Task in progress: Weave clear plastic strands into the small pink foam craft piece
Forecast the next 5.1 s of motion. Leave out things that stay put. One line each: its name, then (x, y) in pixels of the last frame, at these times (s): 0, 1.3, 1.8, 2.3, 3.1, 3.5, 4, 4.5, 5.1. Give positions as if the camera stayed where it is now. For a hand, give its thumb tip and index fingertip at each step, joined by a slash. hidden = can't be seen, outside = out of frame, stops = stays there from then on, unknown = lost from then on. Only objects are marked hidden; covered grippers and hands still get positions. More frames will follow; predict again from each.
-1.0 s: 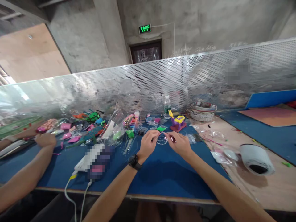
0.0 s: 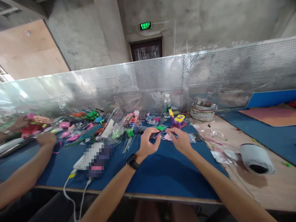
small pink foam craft piece with clear strands: (166, 136) (162, 136) (162, 134) (161, 133) (159, 130) (164, 129) (165, 131) (160, 133) (162, 132)
left hand: (159, 135)/(159, 133) (160, 133)/(164, 134) (155, 131)/(159, 130) (158, 129)/(159, 132) (155, 126)/(156, 127) (161, 132)/(162, 131) (163, 133)/(165, 134) (158, 131)/(160, 132) (158, 130)/(159, 130)
right hand: (168, 131)/(165, 131) (161, 132)/(163, 137) (160, 137)/(158, 135) (161, 136)/(160, 137) (161, 137)/(158, 131) (163, 136)/(159, 131) (164, 133)/(162, 139) (158, 138)/(157, 140) (166, 134)/(161, 131)

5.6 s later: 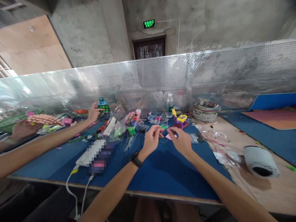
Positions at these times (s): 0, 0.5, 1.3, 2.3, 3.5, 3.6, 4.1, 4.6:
left hand: (160, 128)/(161, 128) (157, 127)/(158, 130) (160, 128)/(163, 129) (161, 129)/(163, 129) (163, 134)/(166, 133) (163, 134)/(166, 133) (164, 136)/(168, 134) (163, 134)/(167, 133)
right hand: (168, 130)/(168, 130) (164, 133)/(163, 135) (165, 135)/(163, 132) (164, 133)/(165, 138) (166, 133)/(163, 135) (166, 133)/(162, 134) (164, 136)/(159, 133) (161, 140)/(160, 137)

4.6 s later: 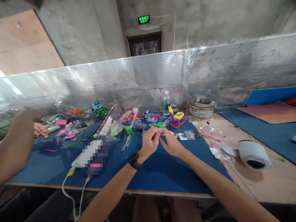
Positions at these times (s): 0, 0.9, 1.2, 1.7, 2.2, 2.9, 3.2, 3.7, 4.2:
small pink foam craft piece with clear strands: (166, 130) (163, 131) (163, 132) (163, 132) (165, 135) (164, 136) (162, 130) stops
left hand: (160, 132)/(164, 130) (159, 127)/(161, 129) (158, 128)/(161, 129) (161, 133)/(164, 134) (161, 136)/(164, 132) (161, 135)/(162, 137) (157, 131)/(160, 129) (156, 132)/(161, 127) (159, 131)/(160, 131)
right hand: (159, 138)/(158, 135) (163, 137)/(156, 138) (162, 138)/(160, 136) (163, 134)/(161, 136) (163, 133)/(166, 140) (162, 136)/(165, 141) (164, 130)/(162, 130) (161, 129)/(160, 133) (161, 131)/(162, 137)

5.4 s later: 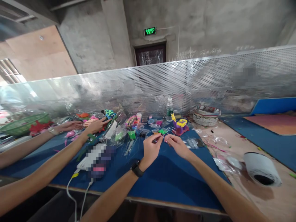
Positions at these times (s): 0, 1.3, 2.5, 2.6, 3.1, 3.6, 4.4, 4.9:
left hand: (162, 137)/(163, 135) (162, 136)/(164, 136) (162, 139)/(163, 142) (162, 140)/(162, 144) (162, 136)/(163, 135) (161, 134)/(162, 136) (158, 132)/(159, 132) (162, 136)/(162, 135)

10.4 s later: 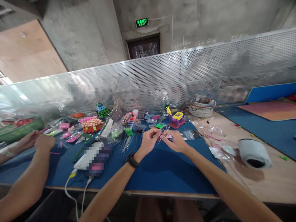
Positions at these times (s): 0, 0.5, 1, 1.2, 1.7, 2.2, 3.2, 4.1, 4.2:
left hand: (162, 132)/(161, 133) (161, 133)/(161, 133) (160, 133)/(160, 134) (160, 134)/(160, 134) (154, 130)/(155, 134) (157, 132)/(157, 135) (155, 131)/(156, 133) (153, 128)/(154, 130) (154, 129)/(155, 131)
right hand: (161, 135)/(162, 139) (161, 136)/(166, 143) (164, 134)/(167, 139) (165, 134)/(168, 137) (165, 132)/(164, 131) (161, 134)/(161, 131) (161, 135)/(157, 131) (166, 132)/(164, 129) (163, 133)/(162, 130)

